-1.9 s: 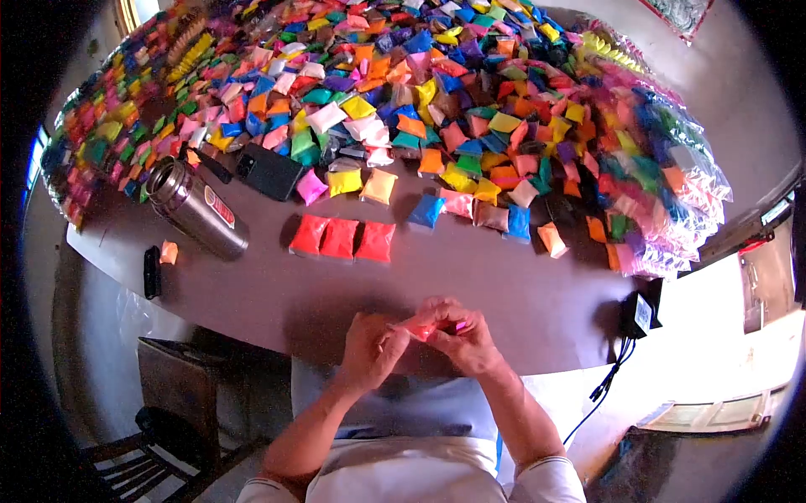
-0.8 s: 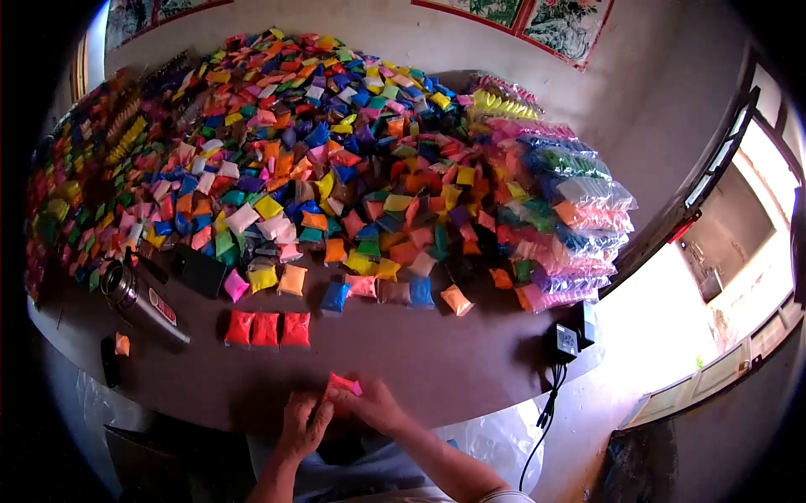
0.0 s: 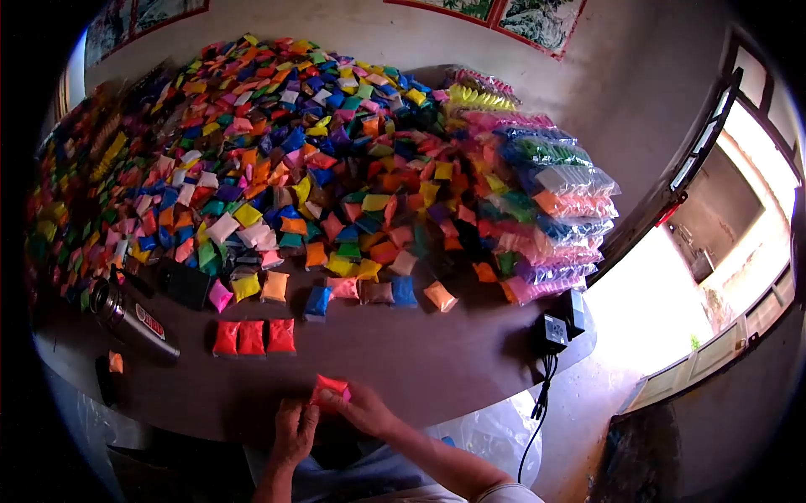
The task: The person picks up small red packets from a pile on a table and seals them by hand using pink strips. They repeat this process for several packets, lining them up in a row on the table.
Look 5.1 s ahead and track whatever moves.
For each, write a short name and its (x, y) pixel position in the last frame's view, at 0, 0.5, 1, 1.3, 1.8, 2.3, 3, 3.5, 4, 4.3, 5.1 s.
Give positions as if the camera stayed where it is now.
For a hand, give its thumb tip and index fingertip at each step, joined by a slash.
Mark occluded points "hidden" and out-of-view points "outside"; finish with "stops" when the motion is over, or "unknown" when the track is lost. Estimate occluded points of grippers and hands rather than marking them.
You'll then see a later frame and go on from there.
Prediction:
red packet: (327, 394) (327, 392) (324, 393) (325, 394) (319, 398) (336, 424) (349, 426) (343, 427) stops
small pink strip tool: (345, 392) (347, 389) (381, 374) (354, 383) (353, 395) (352, 408) hidden hidden hidden (339, 390) (352, 401)
left hand: (315, 405)/(317, 401) (316, 405)/(317, 406) (316, 409)/(318, 419) (324, 411)/(325, 416) (315, 411)/(318, 425) (327, 432)/(336, 455) (337, 441)/(347, 462) (335, 439)/(346, 461) (334, 437)/(345, 461) (332, 436)/(342, 459) (331, 441)/(351, 459)
right hand: (325, 393)/(323, 392) (330, 385)/(325, 396) (355, 371)/(351, 387) (328, 387)/(342, 387) (368, 375)/(359, 389) (365, 408)/(366, 407) (359, 425)/(370, 421) (349, 423)/(356, 421) (343, 419)/(352, 418) (347, 394)/(356, 389) (348, 414)/(339, 408)

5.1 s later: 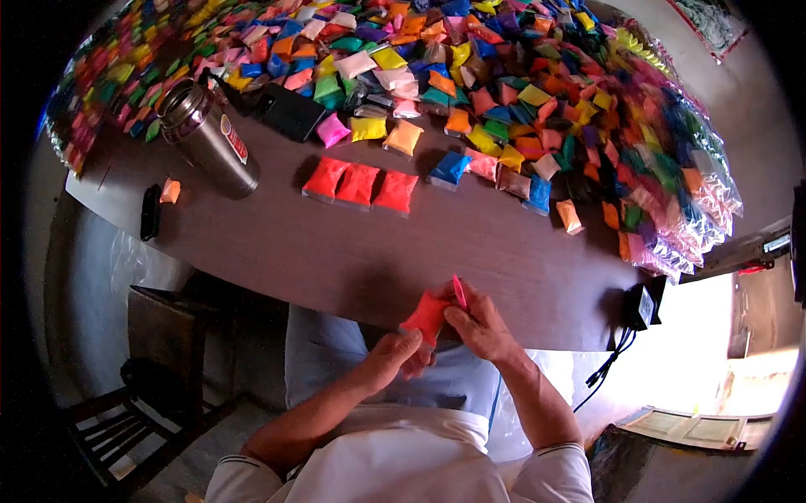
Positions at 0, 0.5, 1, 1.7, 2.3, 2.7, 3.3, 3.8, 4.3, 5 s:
red packet: (427, 318) (428, 314) (431, 314) (433, 314) (431, 314) (436, 309) (436, 322) (429, 328) (435, 312) (435, 206)
small pink strip tool: (458, 292) (471, 289) (482, 287) (470, 286) (459, 285) (476, 284) (462, 307) (452, 297) (460, 282) (450, 179)
left hand: (414, 332)/(422, 360) (421, 330)/(423, 359) (425, 331)/(426, 361) (426, 330)/(427, 361) (421, 326)/(420, 357) (426, 323)/(414, 354) (410, 317)/(403, 357) (404, 320)/(416, 357) (412, 317)/(418, 354) (392, 263)/(386, 300)
right hand: (447, 306)/(438, 295) (458, 310)/(467, 313) (481, 297)/(493, 304) (458, 302)/(471, 307) (469, 291)/(481, 299) (481, 294)/(494, 298) (455, 323)/(456, 307) (430, 321)/(432, 322) (432, 317)/(428, 311) (437, 204)/(452, 190)

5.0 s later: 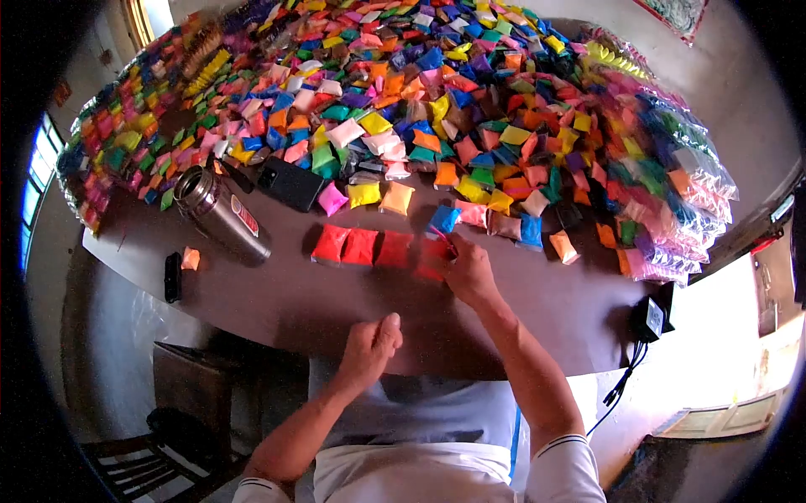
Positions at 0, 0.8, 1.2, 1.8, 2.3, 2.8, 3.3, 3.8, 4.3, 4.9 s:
small pink strip tool: (441, 234) (491, 199) (512, 183) hidden hidden hidden hidden hidden (558, 123) (529, 193)
blue packet: (443, 220) (438, 195) stops
left hand: (393, 317)/(393, 349) (401, 330)/(392, 349) (412, 333)/(397, 348) (427, 332)/(411, 348) (448, 323)/(433, 341) (444, 322)/(432, 340) (443, 317)/(429, 336) (452, 316)/(440, 336) (439, 318)/(431, 336) (440, 333)/(422, 347)
right hand: (431, 258)/(444, 243) (445, 208)/(454, 208) (512, 198)/(515, 190) (586, 157)/(586, 152) (536, 179)/(547, 161) (593, 167)/(593, 164) (569, 148)/(568, 141) (569, 173)/(569, 163) (552, 123)/(559, 122) (548, 189)/(542, 181)

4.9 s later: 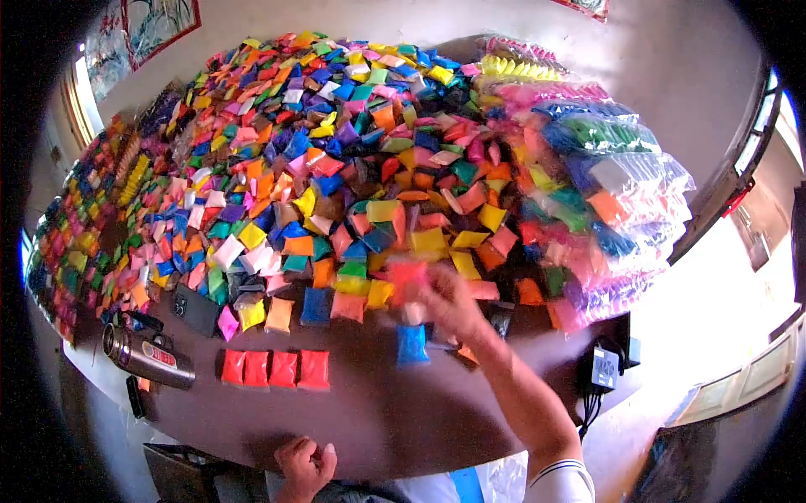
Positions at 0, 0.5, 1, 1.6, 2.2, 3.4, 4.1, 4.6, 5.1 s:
small pink strip tool: (398, 288) (345, 420) (312, 425) (302, 422) (323, 427) (315, 435) (322, 430) (327, 439) (322, 440)
red packet: (405, 282) (336, 441) (310, 444) (309, 445) (304, 436) (301, 447) (299, 444) (308, 455) (305, 451)
left hand: (329, 447)/(314, 460) (315, 449)/(309, 460) (304, 457)/(306, 459) (304, 457)/(307, 458) (301, 454)/(309, 455) (297, 459)/(306, 465) (287, 455)/(304, 466) (285, 460)/(309, 465) (296, 461)/(310, 466)
right hand: (411, 285)/(407, 272) (333, 443)/(331, 440) (306, 452)/(302, 439) (306, 453)/(301, 440) (305, 440)/(304, 433) (296, 444)/(299, 449) (316, 454)/(309, 448) (301, 456)/(303, 451) (299, 446)/(301, 453)

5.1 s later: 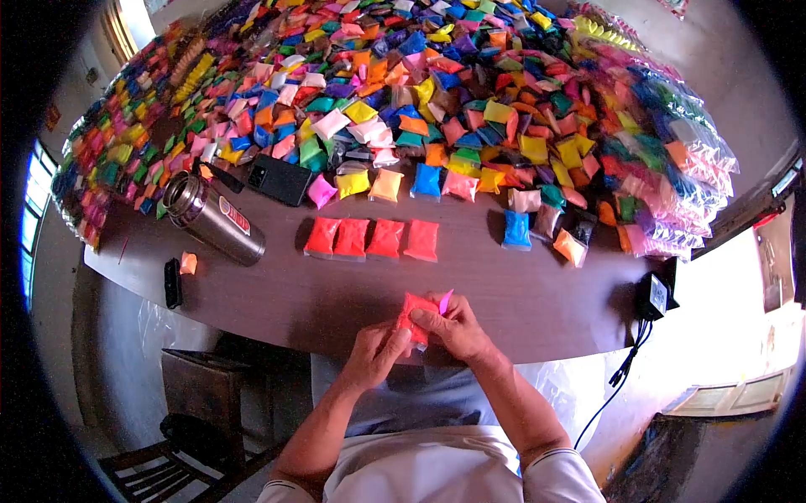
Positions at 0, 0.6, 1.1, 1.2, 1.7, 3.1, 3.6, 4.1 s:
small pink strip tool: (446, 302) (441, 307) (443, 304) (443, 305) (443, 304) (443, 301) (479, 298) (461, 288)
right hand: (418, 308)/(412, 322) (413, 319)/(408, 329) (407, 313)/(404, 321) (407, 312)/(405, 319) (408, 306)/(405, 318) (408, 314)/(402, 316) (448, 288)/(445, 288) (436, 308)/(431, 286)

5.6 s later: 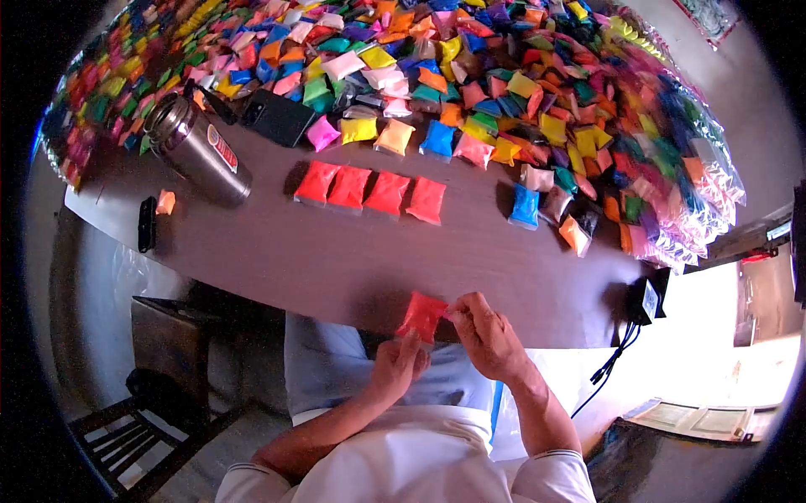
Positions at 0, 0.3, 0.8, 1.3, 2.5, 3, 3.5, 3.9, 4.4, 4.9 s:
small pink strip tool: (451, 308) (454, 298) (458, 284) hidden (454, 286) (448, 278) (449, 288) hidden hidden hidden
red packet: (422, 317) (422, 315) (425, 315) (423, 313) (425, 312) (434, 314) (431, 317) (431, 315) (435, 316) (436, 304)
left hand: (415, 333)/(414, 367) (416, 330)/(418, 366) (416, 331)/(416, 367) (417, 328)/(417, 364) (421, 329)/(419, 363) (425, 346)/(419, 372) (423, 332)/(420, 366) stops
right hand: (459, 314)/(463, 317) (436, 328)/(447, 325) (468, 290)/(481, 292) (431, 307)/(448, 306) (452, 292)/(468, 290) (450, 302)/(444, 289) (463, 298)/(462, 289) (445, 317)/(459, 317) (468, 303)/(476, 305) (446, 297)/(463, 298)

